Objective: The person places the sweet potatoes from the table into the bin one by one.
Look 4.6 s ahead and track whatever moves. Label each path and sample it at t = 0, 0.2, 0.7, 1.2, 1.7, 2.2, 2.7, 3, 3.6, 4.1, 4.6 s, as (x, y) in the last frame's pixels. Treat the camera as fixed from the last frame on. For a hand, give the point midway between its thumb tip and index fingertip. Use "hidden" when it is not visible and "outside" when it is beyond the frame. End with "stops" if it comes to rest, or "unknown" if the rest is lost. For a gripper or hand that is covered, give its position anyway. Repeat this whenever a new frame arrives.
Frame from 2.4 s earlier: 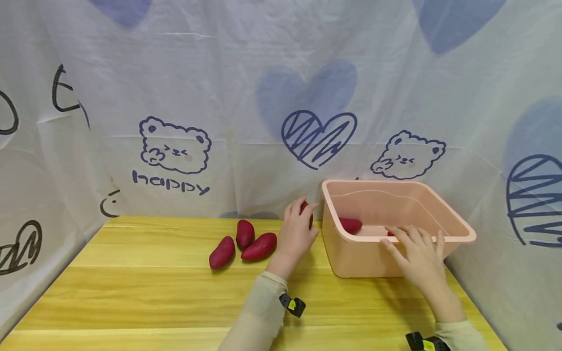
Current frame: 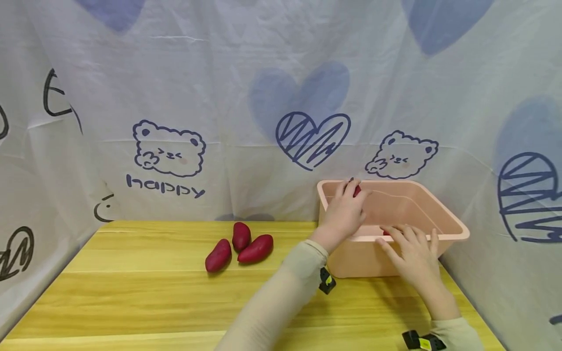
dark red sweet potato: (353, 193) (355, 196) (355, 198) (355, 198) (359, 210) (362, 222) (366, 234) stops
left hand: (361, 199) (362, 202) (361, 205) (361, 205) (362, 206) (362, 206) (358, 206) (356, 206) (349, 212) (332, 212) (310, 218)

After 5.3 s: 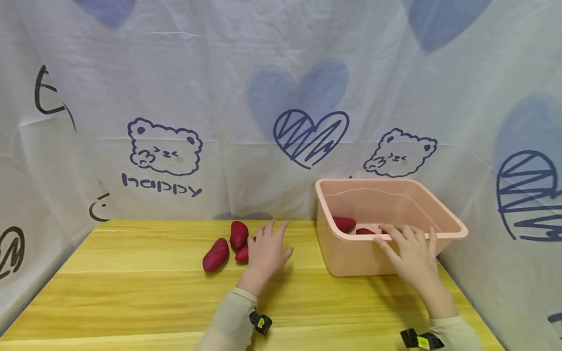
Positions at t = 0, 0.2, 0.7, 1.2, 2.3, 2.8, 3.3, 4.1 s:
dark red sweet potato: (251, 250) (251, 250) (251, 250) (253, 248) (253, 249) (255, 247) (260, 243) (276, 235)
left hand: (288, 231) (283, 232) (275, 235) (272, 237) (269, 239) (272, 234) (275, 233) (287, 229)

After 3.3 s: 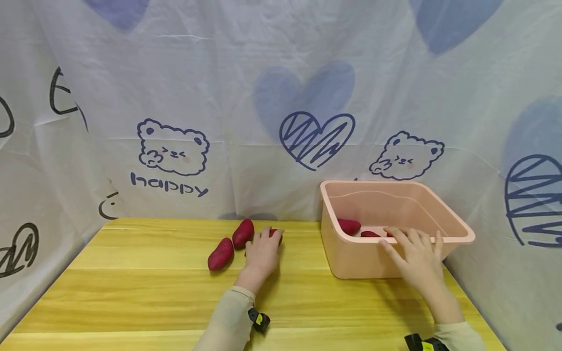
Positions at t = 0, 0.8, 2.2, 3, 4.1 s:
dark red sweet potato: (264, 244) (281, 236) (307, 210) (332, 197) (367, 199)
left hand: (279, 234) (292, 230) (316, 207) (338, 198) (370, 201)

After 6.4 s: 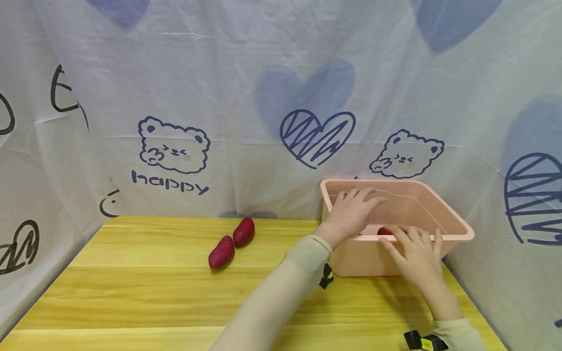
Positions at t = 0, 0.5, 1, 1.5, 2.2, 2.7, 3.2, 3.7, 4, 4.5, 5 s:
left hand: (370, 205) (370, 206) (365, 204) (356, 206) (337, 210) (316, 217) (294, 223) (274, 229) (265, 232) (249, 234) (240, 237)

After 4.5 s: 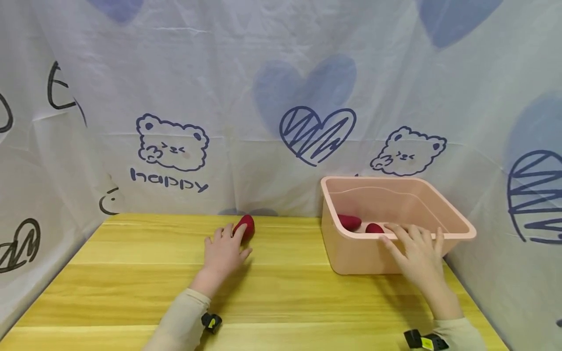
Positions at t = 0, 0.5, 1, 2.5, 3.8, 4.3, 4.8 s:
dark red sweet potato: (221, 250) (220, 250) (220, 250) (216, 236) (226, 222) (237, 221) (254, 217)
left hand: (249, 232) (240, 235) (234, 235) (228, 228) (237, 218) (247, 219) (261, 216)

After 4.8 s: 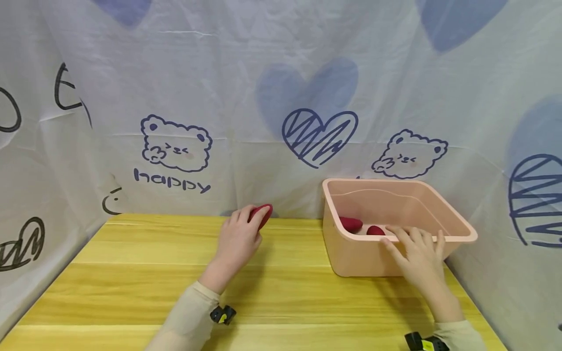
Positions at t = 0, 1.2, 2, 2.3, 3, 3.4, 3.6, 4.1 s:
dark red sweet potato: (256, 217) (294, 200) (322, 191) (334, 189) (357, 190) (364, 191) (367, 191) (370, 197)
left hand: (263, 216) (297, 200) (325, 190) (335, 190) (356, 190) (362, 192) (364, 193) (368, 200)

